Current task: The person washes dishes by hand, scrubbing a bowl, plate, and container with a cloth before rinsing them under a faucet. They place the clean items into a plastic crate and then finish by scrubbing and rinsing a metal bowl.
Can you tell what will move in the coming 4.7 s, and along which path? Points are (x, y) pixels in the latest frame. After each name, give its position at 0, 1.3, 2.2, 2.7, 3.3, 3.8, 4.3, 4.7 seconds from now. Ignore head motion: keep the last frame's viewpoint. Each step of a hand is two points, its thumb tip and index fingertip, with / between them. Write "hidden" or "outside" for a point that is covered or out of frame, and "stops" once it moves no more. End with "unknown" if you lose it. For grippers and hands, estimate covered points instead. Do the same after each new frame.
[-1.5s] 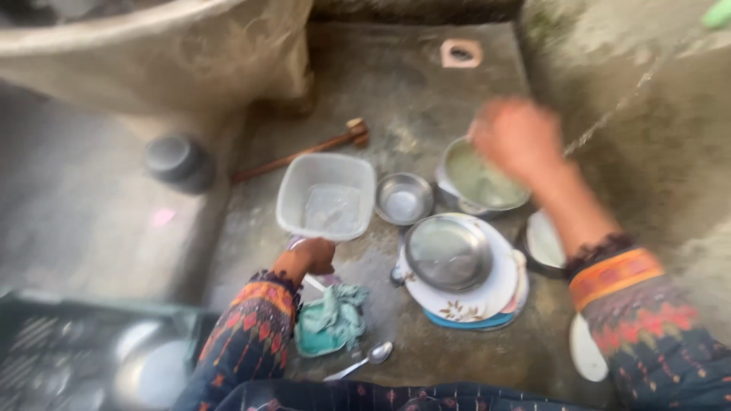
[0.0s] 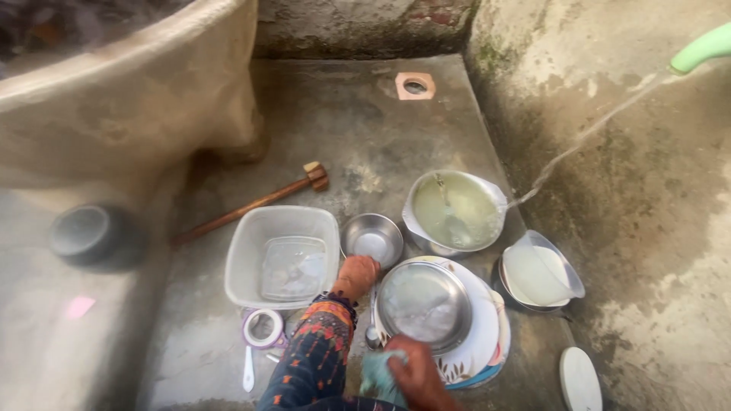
small steel bowl: (371, 242) (457, 315) (447, 317) (461, 336) (420, 324) (434, 338) (431, 346) (441, 316)
teal scrubbing cloth: (384, 374) (481, 281) (485, 294) (490, 295) (456, 298) (457, 299) (441, 300) (500, 316)
left hand: (374, 267)/(373, 266) (423, 279)/(413, 315) (406, 277)/(410, 323) (424, 294)/(443, 312) (389, 279)/(404, 296) (408, 286)/(425, 294) (407, 297)/(418, 314) (418, 243)/(399, 286)
right hand: (390, 360)/(386, 353) (450, 233)/(440, 252) (457, 250)/(449, 271) (448, 262)/(437, 259) (430, 260)/(427, 257) (431, 258)/(432, 257) (431, 257)/(428, 252) (461, 248)/(422, 270)

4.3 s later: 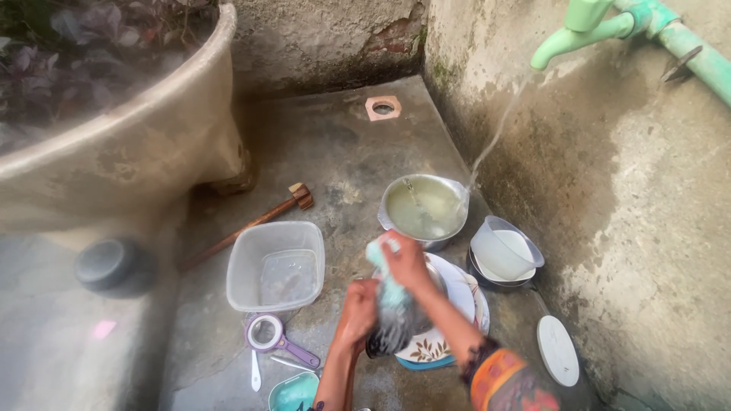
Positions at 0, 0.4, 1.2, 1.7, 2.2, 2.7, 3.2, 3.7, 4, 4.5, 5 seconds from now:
small steel bowl: (394, 317) (384, 283) (368, 293) (370, 290) (370, 285) (375, 270) (383, 246) (353, 262) (281, 270) (407, 217) (474, 130)
teal scrubbing cloth: (386, 272) (416, 267) (385, 293) (386, 285) (387, 284) (385, 293) (362, 261) (351, 252) (323, 352) hidden hidden
left hand: (368, 279)/(380, 292) (354, 225)/(348, 263) (350, 219)/(357, 234) (373, 234)/(371, 232) (382, 233)/(377, 231) (371, 235)/(370, 219) (351, 234)/(353, 220) (323, 255)/(325, 237) (262, 277)/(259, 245) (370, 192)/(367, 182) (493, 173)/(493, 155)
right hand: (385, 243)/(383, 240) (392, 226)/(371, 252) (368, 317)/(361, 279) (369, 315)/(371, 278) (366, 311)/(367, 273) (382, 310)/(382, 279) (381, 280)/(353, 258) (359, 288)/(344, 264) (321, 356)/(317, 340) (429, 182)/(416, 181) (509, 126)/(493, 127)

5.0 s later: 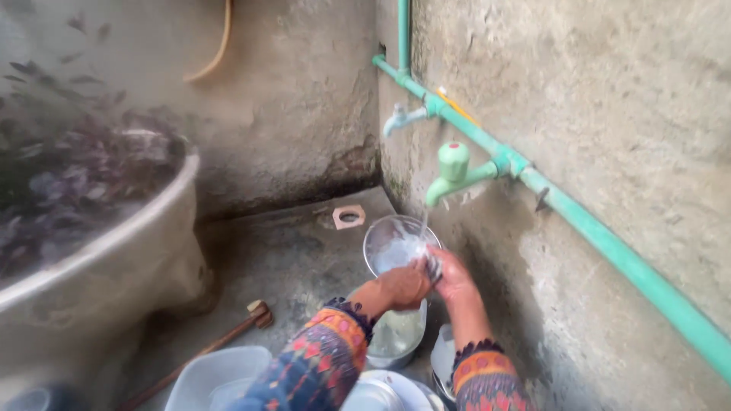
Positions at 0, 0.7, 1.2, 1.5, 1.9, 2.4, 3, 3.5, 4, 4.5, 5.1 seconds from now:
small steel bowl: (401, 249) (405, 280) (408, 281) (395, 265) (394, 266) (386, 261) (407, 281) (402, 272) (418, 276) (438, 276) (429, 272)
left hand: (419, 290)/(420, 272) (413, 310)/(412, 309) (420, 325)/(417, 319) (417, 319)/(414, 319) (412, 314)/(408, 314) (407, 316)/(408, 316) (414, 316)/(414, 315) (411, 313)/(412, 314) (412, 246)/(419, 258) (442, 248)/(442, 257) (431, 233)/(430, 250)
right hand: (431, 244)/(419, 244) (423, 271)/(414, 276) (425, 270)/(422, 276) (422, 272)/(414, 274) (426, 275)/(415, 277) (420, 278)/(409, 277) (427, 274)/(416, 277) (430, 273)/(414, 275) (441, 240)/(435, 234) (454, 250)/(449, 241) (454, 267)/(447, 268)

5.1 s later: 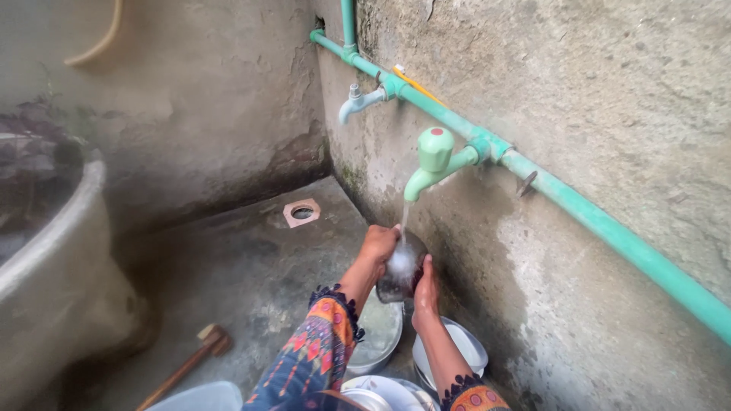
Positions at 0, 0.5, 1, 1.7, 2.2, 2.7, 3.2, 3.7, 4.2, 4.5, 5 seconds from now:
small steel bowl: (401, 267) (396, 261) (382, 252) (381, 255) (371, 256) (372, 253) (358, 285) outside hidden hidden hidden
left hand: (398, 225)/(399, 243) (383, 217)/(390, 236) (408, 299)/(407, 292) (404, 302)/(399, 295) (399, 312)/(397, 305) (404, 304)/(404, 293) (329, 246)/(333, 258) outside unknown
right hand: (427, 258)/(419, 259) (418, 244)/(401, 251) (410, 252)/(392, 254) (413, 262)/(403, 260) (408, 261)/(398, 260) (414, 266)/(397, 265) (388, 264)/(367, 273) outside outside outside outside

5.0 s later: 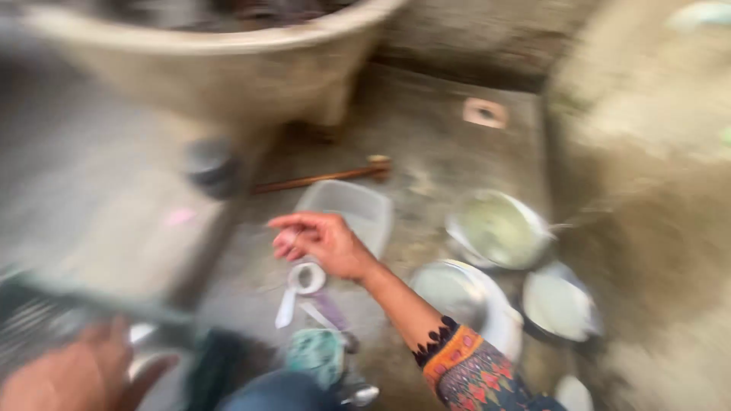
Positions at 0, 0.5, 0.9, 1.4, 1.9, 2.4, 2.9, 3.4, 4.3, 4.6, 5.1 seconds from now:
teal scrubbing cloth: (316, 355) (316, 355) (316, 355) (316, 355) (316, 355) (316, 355) (316, 355) (322, 328) (432, 237) (444, 216) (491, 239)
translucent round plastic bowl: (560, 300) (547, 296) (479, 291) (450, 312) stops
pink and white square container: (556, 306) (556, 306) (556, 306) (551, 308) (545, 313) (534, 261) (342, 228) (319, 220) (412, 260) (449, 268) (460, 247)
left hand: (174, 366)/(127, 337) (473, 308)/(463, 294) (391, 271)/(384, 260) (310, 329)/(312, 326) (327, 332)/(332, 328) (429, 266)/(411, 258) (351, 206)/(339, 212) (295, 197)/(308, 205) (426, 231)/(433, 224) (449, 236)/(444, 240) (436, 216)/(447, 221)
right hand: (290, 242)/(277, 229) (546, 304)/(564, 292) (473, 305)/(467, 298) (509, 308)/(521, 320) (521, 307)/(527, 311) (578, 276)/(570, 262) (319, 341)/(316, 324) (334, 326)/(332, 319) (449, 251)/(429, 225) (462, 204)/(459, 211) (503, 245)/(482, 229)

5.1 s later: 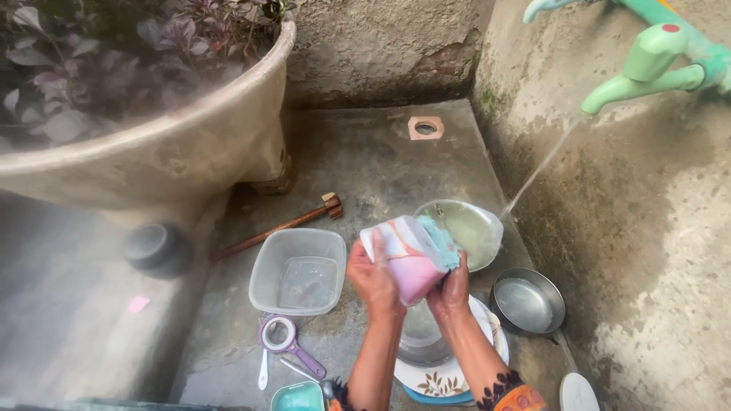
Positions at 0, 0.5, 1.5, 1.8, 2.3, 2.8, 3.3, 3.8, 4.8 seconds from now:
teal scrubbing cloth: (439, 242) (412, 259) (410, 238) (372, 263) (361, 254) (436, 255) (409, 255) (438, 263) (420, 302)
pink and white square container: (404, 258) (374, 234) (382, 265) (368, 285) (370, 285) (383, 268) (399, 278) (385, 264) (405, 285)
left hand: (372, 237)/(385, 238) (358, 225)/(360, 220) (350, 242)/(369, 236) (349, 251)/(363, 241) (365, 253)/(362, 269) (345, 251)/(362, 273) (371, 235)/(374, 273) (328, 256)/(361, 251) (392, 251)/(386, 243)
right hand: (451, 244)/(429, 234) (422, 275)/(417, 252) (405, 244)/(398, 224) (378, 257)/(374, 237) (358, 251)/(355, 222) (419, 229)/(404, 233) (389, 235)/(397, 226) (426, 252)/(416, 243) (411, 337)/(406, 313)

